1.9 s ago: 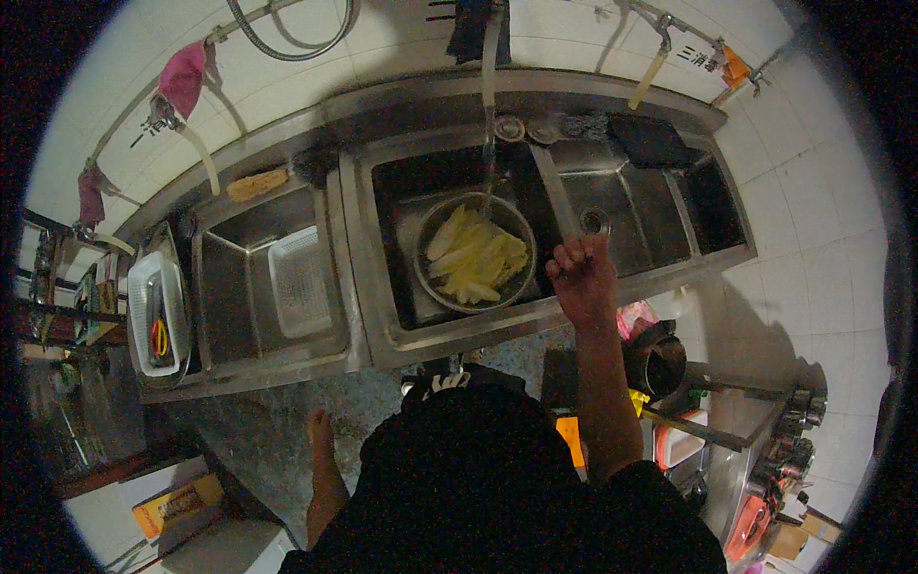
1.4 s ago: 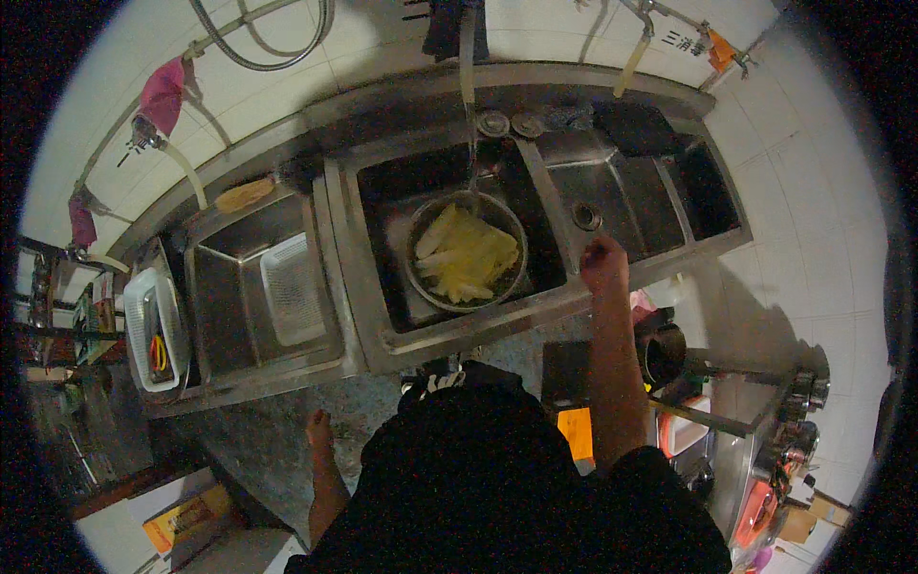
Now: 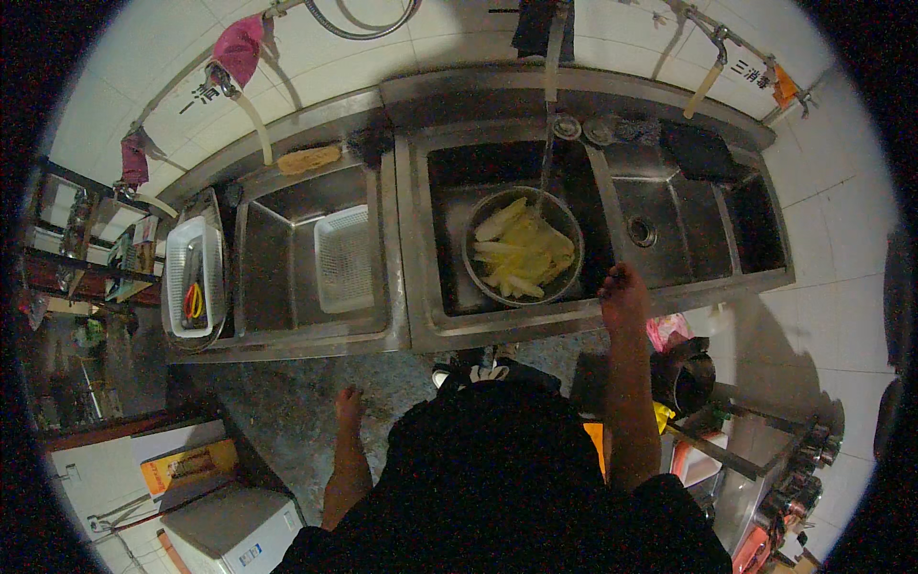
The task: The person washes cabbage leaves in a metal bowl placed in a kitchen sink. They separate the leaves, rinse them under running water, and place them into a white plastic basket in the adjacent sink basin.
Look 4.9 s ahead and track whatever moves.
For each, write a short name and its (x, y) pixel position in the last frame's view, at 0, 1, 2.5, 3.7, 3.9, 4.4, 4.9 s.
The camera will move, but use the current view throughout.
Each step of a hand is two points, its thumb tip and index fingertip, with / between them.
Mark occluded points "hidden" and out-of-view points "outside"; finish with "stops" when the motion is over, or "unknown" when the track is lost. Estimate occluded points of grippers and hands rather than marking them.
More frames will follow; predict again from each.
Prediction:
left hand: (361, 390)/(356, 386) (363, 386)/(361, 381) (367, 427)/(363, 424) (366, 420)/(359, 418) stops
right hand: (624, 264)/(619, 266) (617, 244)/(612, 250) outside outside outside outside outside

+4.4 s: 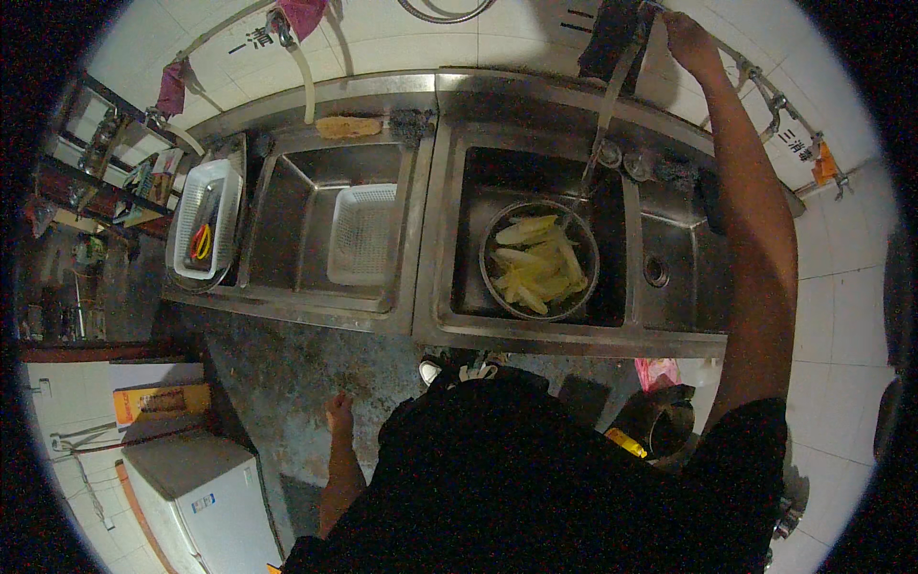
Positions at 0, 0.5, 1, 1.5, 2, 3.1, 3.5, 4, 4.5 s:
metal faucet handle: (661, 10) (660, 12) (659, 10) (659, 10) (657, 10) (644, 10) (645, 23) hidden hidden
left hand: (346, 395)/(342, 390) (349, 392)/(345, 389) (349, 395)/(343, 392) (344, 397)/(344, 392) (352, 394)/(346, 387) (361, 398)/(354, 394) (343, 389)/(340, 385) (521, 276)/(522, 239) (519, 283)/(521, 254)
right hand: (670, 27)/(666, 11) (666, 26)/(666, 15) (669, 30)/(662, 11) (669, 29)/(665, 17) (670, 31)/(663, 14) (635, 21)/(644, 21) (643, 60)/(646, 36) (545, 278)/(564, 261) (553, 267)/(559, 262)

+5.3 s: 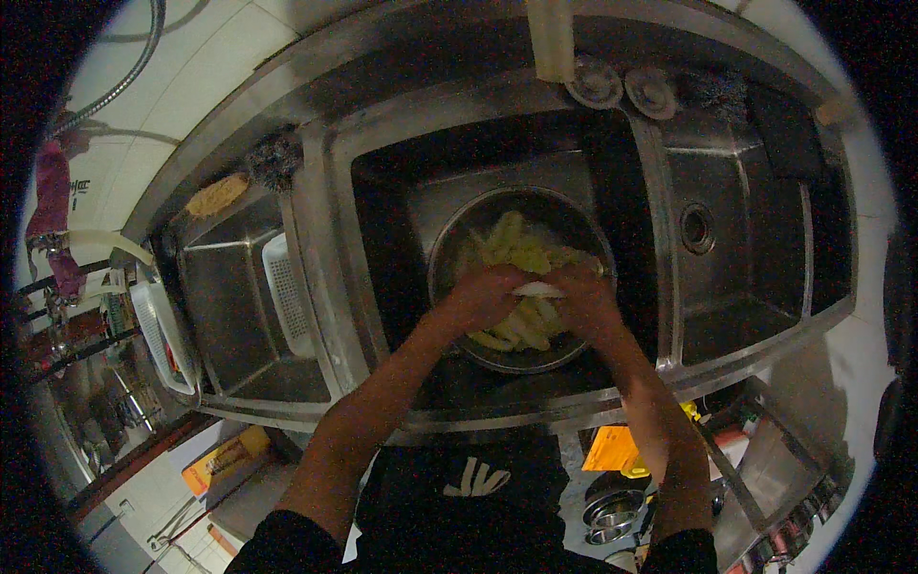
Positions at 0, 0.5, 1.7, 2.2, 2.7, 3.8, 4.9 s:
bunch of cabbage leaves: (536, 290) (514, 279) (470, 241) (499, 244) (501, 235) (468, 223) (477, 234)
pale cabbage leaf: hidden hidden hidden hidden hidden (566, 270) (545, 249)
left hand: (514, 296)/(526, 281) (513, 286)/(508, 274) (476, 262)/(478, 254) (496, 253)/(504, 259) (485, 266)/(490, 258) (471, 249)/(471, 240) (494, 268)/(485, 256)
right hand: (559, 297)/(550, 279) (539, 274)/(546, 256) (562, 254)/(570, 232) (546, 307)/(550, 294) (537, 252)/(551, 218) (555, 270)/(564, 241) (530, 283)/(551, 264)

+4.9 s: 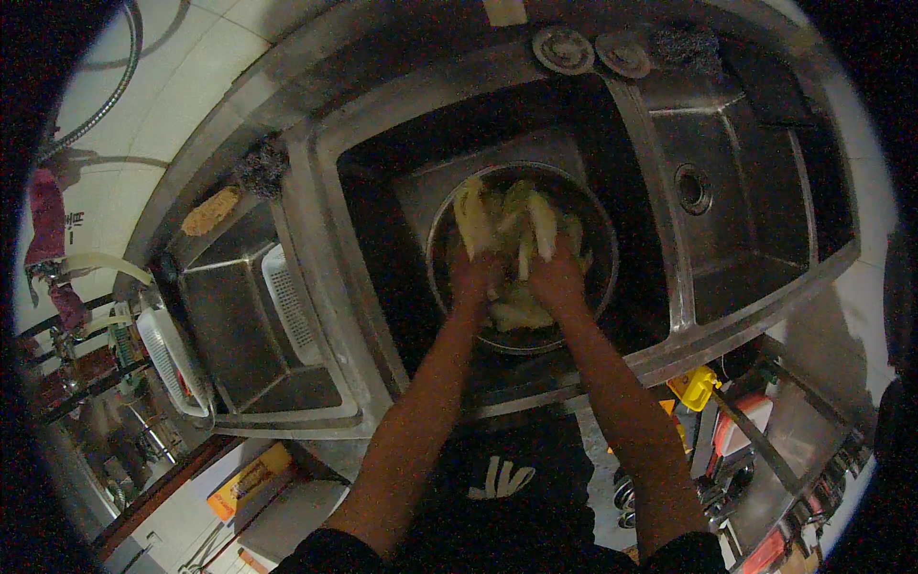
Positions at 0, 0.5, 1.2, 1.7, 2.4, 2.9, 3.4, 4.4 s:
bunch of cabbage leaves: (473, 222) (507, 227) (513, 239) (524, 246) (429, 227) (433, 225) (426, 226) (419, 225)
broad cabbage leaf: hidden hidden hidden hidden hidden (552, 243) (523, 242) (541, 230)
left hand: (494, 254)/(483, 243) (499, 245)/(515, 248) (517, 281)/(509, 270) (507, 274)/(504, 251) (442, 248)/(444, 244) (448, 244)/(449, 241) (445, 247)/(441, 240) (439, 244)/(441, 237)
right hand: (531, 263)/(550, 241) (511, 273)/(519, 253) (524, 242)/(535, 206) (544, 259)/(552, 246) (517, 216)/(523, 228) (549, 240)/(549, 243) (520, 235)/(535, 223) (538, 228)/(545, 211)

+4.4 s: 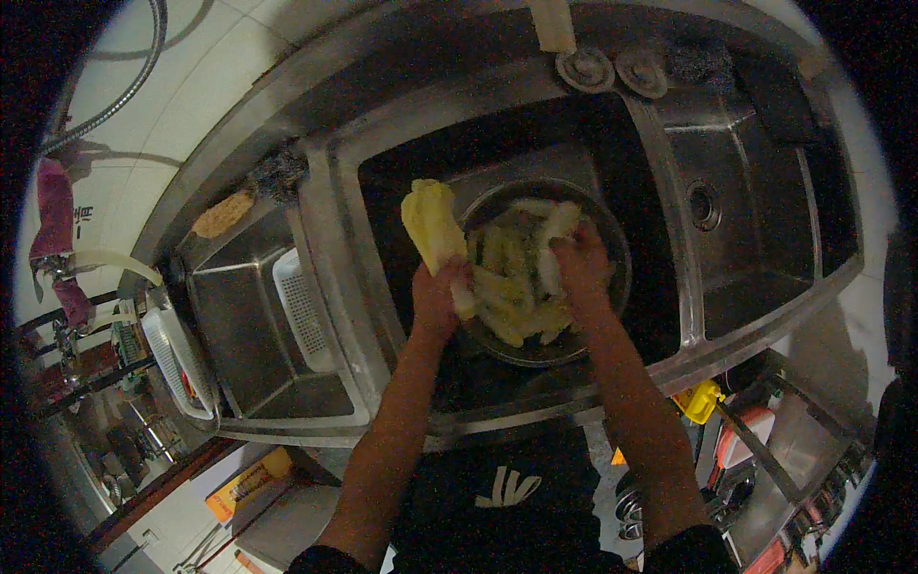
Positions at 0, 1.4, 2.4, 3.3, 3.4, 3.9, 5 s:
bunch of cabbage leaves: (436, 235) (519, 254) (508, 335) (556, 295) (557, 295) (512, 294) (324, 315)
left hand: (456, 256)/(457, 249) (496, 248)/(523, 256) (542, 347)/(541, 344) (537, 296)/(536, 276) (536, 288)/(531, 269) (479, 255)/(500, 244) (294, 293)/(284, 282)
right hand: (552, 242)/(559, 225) (547, 263)/(549, 248) (534, 322)/(512, 296) (548, 307)/(551, 316) (550, 301)/(551, 311) (571, 237)/(548, 240) (570, 228)/(572, 202)

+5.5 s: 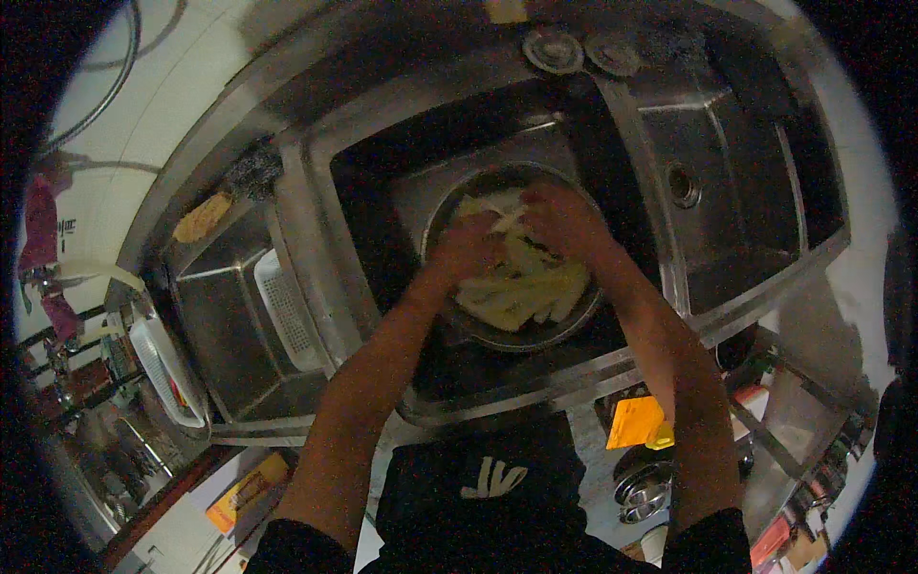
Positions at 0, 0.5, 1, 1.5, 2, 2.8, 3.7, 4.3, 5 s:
bunch of cabbage leaves: hidden (491, 203) (449, 238) (493, 243) (465, 233) (467, 252) (468, 244) (481, 235) (476, 250)
pale cabbage leaf: hidden hidden hidden hidden hidden hidden (517, 199) (520, 245) (522, 259)
left hand: (506, 251)/(505, 222) (495, 233)/(492, 220) (461, 255)/(462, 251) (492, 262)/(489, 256) (482, 245)/(483, 243) (466, 252)/(484, 255) (474, 249)/(475, 248) (491, 242)/(481, 242) (471, 247)/(488, 250)
right hand: (530, 218)/(529, 198) (520, 265)/(527, 234) (548, 262)/(548, 254) (508, 287)/(514, 275) (513, 237)/(524, 225) (526, 274)/(534, 260) (527, 216)/(538, 203) (531, 264)/(536, 244) (521, 273)/(523, 265)

